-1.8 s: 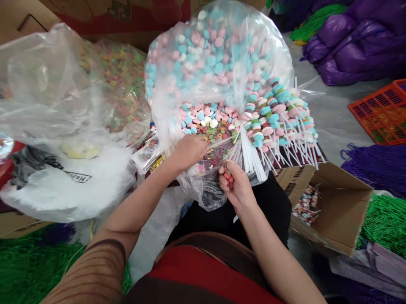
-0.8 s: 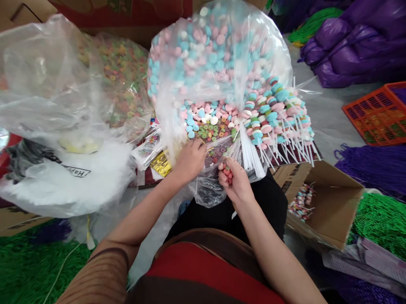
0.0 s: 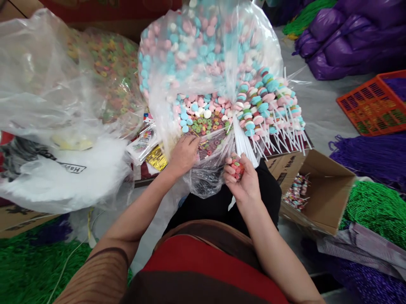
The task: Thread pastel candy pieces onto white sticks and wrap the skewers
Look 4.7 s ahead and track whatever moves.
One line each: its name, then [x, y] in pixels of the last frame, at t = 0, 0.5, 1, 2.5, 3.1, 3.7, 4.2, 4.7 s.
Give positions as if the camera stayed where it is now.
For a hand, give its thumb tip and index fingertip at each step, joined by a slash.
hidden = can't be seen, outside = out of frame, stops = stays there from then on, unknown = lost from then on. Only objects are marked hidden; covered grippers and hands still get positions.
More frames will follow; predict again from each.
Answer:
handful of red gummy rings: [237, 169] [239, 175] [233, 171] [236, 158] [241, 158] [245, 159] [302, 182] [330, 183]
left hand: [195, 146]/[201, 139] [203, 145]/[204, 143] [202, 144]/[205, 142] [216, 147]/[215, 145] [229, 152]/[234, 149] [221, 136]/[224, 131] [275, 69]/[279, 70] [300, 62]/[303, 69]
right hand: [237, 152]/[234, 157] [237, 159]/[236, 162] [230, 156]/[229, 158] [235, 141]/[236, 146] [240, 142]/[241, 148] [247, 142]/[244, 146] [308, 163]/[299, 164] [338, 166]/[326, 168]

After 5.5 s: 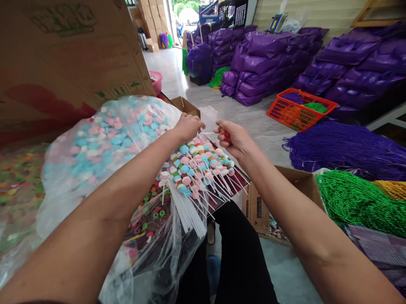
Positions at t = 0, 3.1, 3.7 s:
left hand: [195, 128]/[203, 130] [199, 139]/[204, 143] [198, 139]/[203, 143]
right hand: [215, 122]/[220, 125] [199, 123]/[198, 127] [208, 132]/[208, 133]

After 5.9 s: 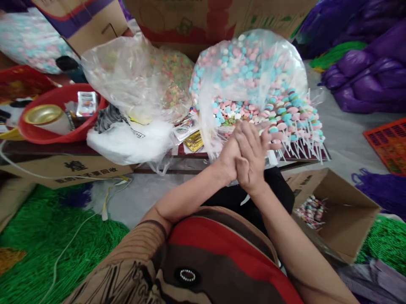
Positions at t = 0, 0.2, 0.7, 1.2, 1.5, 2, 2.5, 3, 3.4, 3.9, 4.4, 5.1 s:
large clear bag of pastel candies: [244, 86] [244, 86] [241, 91] [239, 90] [237, 89] [239, 88] [239, 86] [241, 83] [238, 86] [239, 85] [238, 84] [237, 77]
left hand: [228, 120]/[257, 123] [215, 120]/[241, 119] [201, 166]/[203, 163] [201, 143]/[203, 139] [201, 140]/[202, 139] [217, 146]/[220, 147] [221, 149]/[223, 150] [229, 134]/[238, 128] [229, 135]/[233, 136] [232, 134]/[239, 133] [232, 136]/[238, 135] [235, 124]/[242, 127]
right hand: [254, 142]/[235, 129] [243, 161]/[242, 146] [210, 158]/[214, 145] [242, 143]/[239, 140] [242, 146]/[242, 135] [243, 146]/[243, 134] [234, 148]/[230, 140] [234, 148]/[228, 141] [230, 153]/[229, 144] [237, 144]/[232, 140] [230, 148]/[225, 145] [241, 142]/[236, 137]

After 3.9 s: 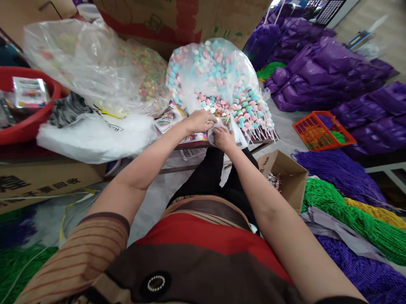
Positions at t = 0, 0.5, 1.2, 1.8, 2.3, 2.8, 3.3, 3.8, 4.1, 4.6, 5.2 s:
large clear bag of pastel candies: [211, 83] [210, 81] [208, 76] [215, 78] [218, 74] stops
clear printed candy wrapper: hidden hidden [197, 142] [192, 138] [199, 133] [213, 133] [212, 134] [211, 131] [216, 127] [214, 121] [210, 121]
left hand: [211, 124]/[216, 124] [210, 127]/[215, 127] [211, 118]/[217, 120] [197, 138]/[195, 136] [202, 128]/[201, 131] [223, 129]/[216, 132] [218, 124]/[208, 132] [218, 126]/[215, 131] [223, 120]/[221, 126] [219, 114]/[216, 121] [216, 113]/[214, 119]
right hand: [215, 134]/[210, 132] [210, 137]/[206, 136] [218, 133]/[213, 129] [226, 128]/[220, 125] [217, 128]/[211, 132] [227, 126]/[225, 131] [221, 121]/[222, 132] [222, 118]/[224, 129] [227, 114]/[230, 130] [260, 104]/[258, 107] [267, 122]/[265, 126]

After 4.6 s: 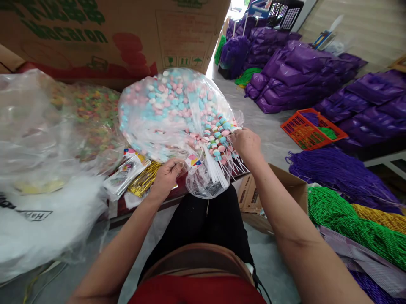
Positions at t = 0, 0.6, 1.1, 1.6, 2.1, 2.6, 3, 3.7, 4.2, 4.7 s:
clear printed candy wrapper: [183, 165] [175, 169] [180, 175] [187, 182] [187, 190] [200, 175] [191, 118] [188, 127] [194, 139] [189, 138]
pastel candy skewer: [231, 138] [220, 157] [214, 177] [215, 182] [212, 187] [207, 177] [208, 152] [191, 138] [193, 141] [189, 141]
left hand: [184, 163]/[184, 167] [176, 167]/[179, 168] [181, 174]/[185, 173] [188, 179]/[191, 179] [195, 190]/[198, 189] [199, 175]/[204, 173] [193, 161]/[183, 138] [197, 128]/[199, 139] [179, 126]/[189, 122] [202, 153]/[212, 162]
right hand: [234, 135]/[233, 136] [240, 170]/[239, 172] [245, 185]/[240, 183] [243, 188]/[240, 187] [238, 188]/[235, 190] [226, 188]/[224, 193] [216, 174]/[213, 179] [205, 166]/[203, 169] [202, 169]/[201, 175] [197, 168]/[198, 178]

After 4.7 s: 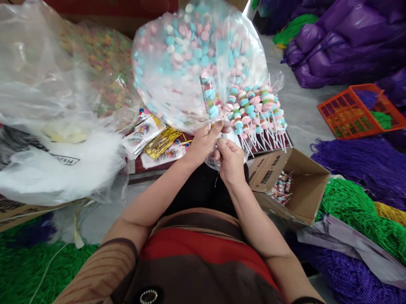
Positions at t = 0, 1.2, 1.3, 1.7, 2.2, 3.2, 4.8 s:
clear printed candy wrapper: [211, 100] [222, 151] [221, 148] [214, 158] [200, 143] [158, 127] [174, 125]
pastel candy skewer: [211, 101] [222, 151] [220, 151] [214, 158] [199, 144] [159, 129] [174, 127]
gold twist tie: hidden hidden hidden hidden hidden [194, 138] [177, 143]
left hand: [226, 117]/[233, 132] [208, 154]/[221, 162] [217, 158]/[218, 164] [214, 179]/[211, 187] [198, 156]/[196, 164] [163, 134]/[165, 146] [176, 138]/[172, 148]
right hand: [217, 134]/[216, 147] [216, 121]/[213, 116] [211, 123]/[211, 115] [213, 164]/[206, 142] [192, 142]/[197, 135] [196, 137]/[194, 138] [176, 143]/[181, 147]

